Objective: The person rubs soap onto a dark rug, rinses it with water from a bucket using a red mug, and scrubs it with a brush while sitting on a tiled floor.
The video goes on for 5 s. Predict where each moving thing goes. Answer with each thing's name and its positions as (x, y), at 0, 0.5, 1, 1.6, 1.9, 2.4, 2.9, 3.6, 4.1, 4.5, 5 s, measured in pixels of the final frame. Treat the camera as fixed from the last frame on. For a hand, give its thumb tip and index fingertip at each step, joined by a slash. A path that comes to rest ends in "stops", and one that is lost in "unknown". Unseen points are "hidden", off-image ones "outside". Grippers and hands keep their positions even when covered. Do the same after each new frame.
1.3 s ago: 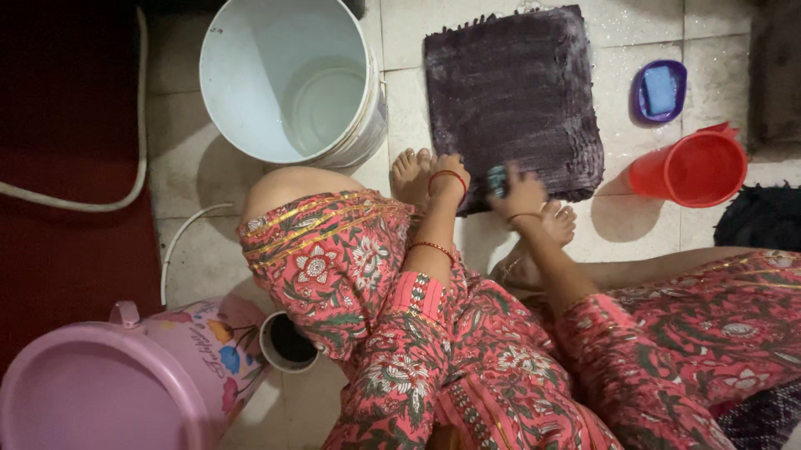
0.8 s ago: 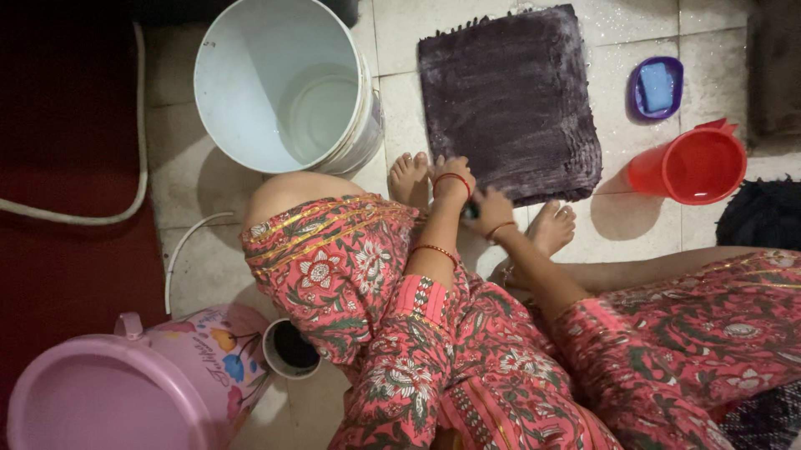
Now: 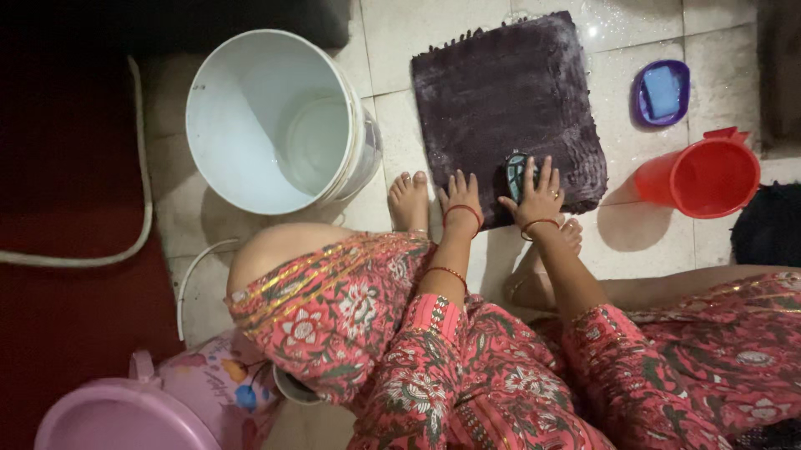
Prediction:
dark green oval scrub brush: (521, 179) (515, 189) (515, 189) (515, 189) (515, 189) (515, 189) (515, 189) (483, 191) (463, 192) (442, 181) (436, 179)
left hand: (473, 207)/(469, 175) (480, 208)/(465, 178) (478, 206)/(463, 187) (475, 200)/(466, 184) (474, 198)/(465, 184) (475, 200)/(466, 187) (475, 199)/(466, 186) (484, 199)/(468, 189) (472, 183)/(442, 183) (446, 170)/(422, 176) (444, 167)/(411, 177)
right hand: (500, 198)/(531, 158) (500, 194)/(529, 158) (728, 148)/(726, 139) (609, 150)/(600, 159) (674, 143)/(678, 149) (709, 141)/(687, 140) (576, 154)/(563, 168) (488, 205)/(504, 182) (530, 181)/(524, 166) (714, 147)/(709, 146) (589, 163)/(581, 159)

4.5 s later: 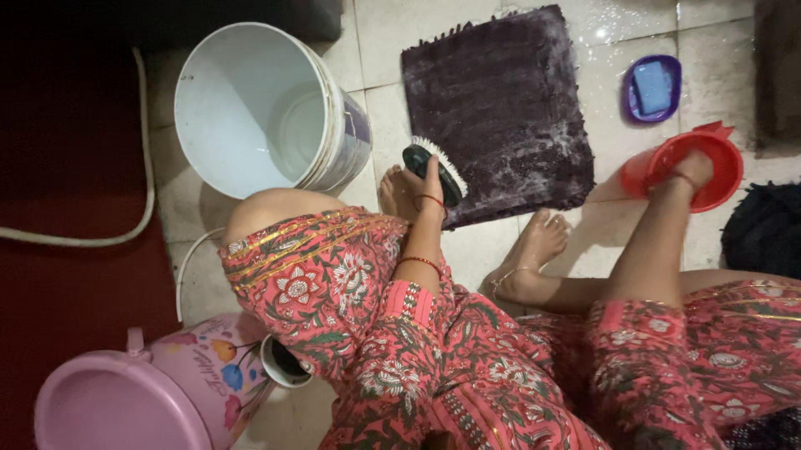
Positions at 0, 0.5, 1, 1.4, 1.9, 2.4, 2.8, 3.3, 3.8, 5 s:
red plastic mug: (686, 170) (686, 170) (686, 170) (686, 170) (686, 170) (679, 174) (634, 140) (627, 137) stops
left hand: (434, 158)/(412, 165) (431, 154)/(400, 165) (434, 158)/(401, 167) (428, 159)/(396, 165) (431, 163)/(392, 170) (436, 160)/(403, 164) (432, 160)/(402, 165) (433, 162)/(399, 166) stops
right hand: (699, 135)/(695, 134) (573, 150)/(565, 146) (678, 123)/(675, 122) (715, 141)/(701, 136) (609, 81)/(599, 77) (638, 148)/(697, 127) (640, 112)/(641, 107) (529, 87)/(536, 105) (620, 86)/(619, 76) (643, 116)/(634, 114)

